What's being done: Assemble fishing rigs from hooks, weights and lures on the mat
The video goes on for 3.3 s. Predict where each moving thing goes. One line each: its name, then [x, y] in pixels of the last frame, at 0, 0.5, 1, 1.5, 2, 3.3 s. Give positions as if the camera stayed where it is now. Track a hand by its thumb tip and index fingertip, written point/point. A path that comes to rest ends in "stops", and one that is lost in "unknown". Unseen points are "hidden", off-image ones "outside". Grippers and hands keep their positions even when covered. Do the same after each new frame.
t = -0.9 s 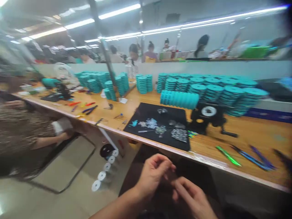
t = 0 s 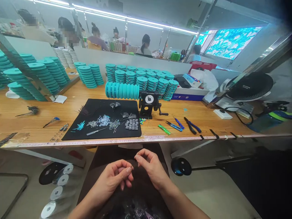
blue thread snips: [179, 123] [179, 123] [179, 123] [183, 121] [149, 160] [138, 165]
small fishing rig piece with thin line: [132, 168] [136, 156] [134, 160] [132, 163] [139, 170] [131, 158]
left hand: [134, 166]/[133, 172] [134, 162]/[137, 158] unknown
right hand: [135, 156]/[135, 161] [137, 159]/[135, 163] [175, 125]/[174, 126] [178, 121]/[176, 119] [139, 167]/[138, 168] [138, 165]/[131, 165]

